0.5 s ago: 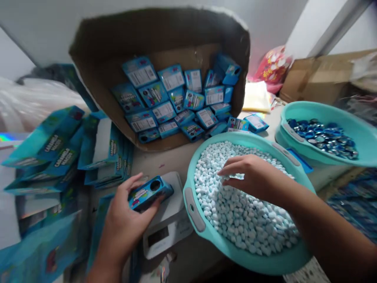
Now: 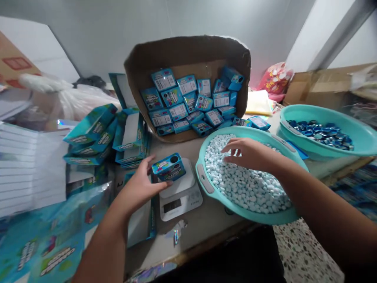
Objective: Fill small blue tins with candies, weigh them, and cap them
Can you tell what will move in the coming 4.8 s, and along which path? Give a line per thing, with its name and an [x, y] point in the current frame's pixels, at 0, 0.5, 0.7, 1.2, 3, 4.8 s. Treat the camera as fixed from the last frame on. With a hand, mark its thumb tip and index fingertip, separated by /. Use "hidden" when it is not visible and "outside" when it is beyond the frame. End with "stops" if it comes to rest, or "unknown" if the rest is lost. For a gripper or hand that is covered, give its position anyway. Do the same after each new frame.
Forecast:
small blue candy tin: [168, 168] [224, 138] [224, 139] [187, 141] [173, 168] [162, 165]
left hand: [171, 180]/[156, 158] [211, 146]/[218, 142] [211, 144]/[218, 137] [188, 151]/[177, 148] [169, 176]/[163, 162] [138, 168]/[140, 166]
right hand: [224, 158]/[220, 154] [231, 126]/[219, 128] [232, 129]/[225, 129] [229, 135]/[224, 132] [211, 158]/[208, 158] [227, 159]/[225, 160]

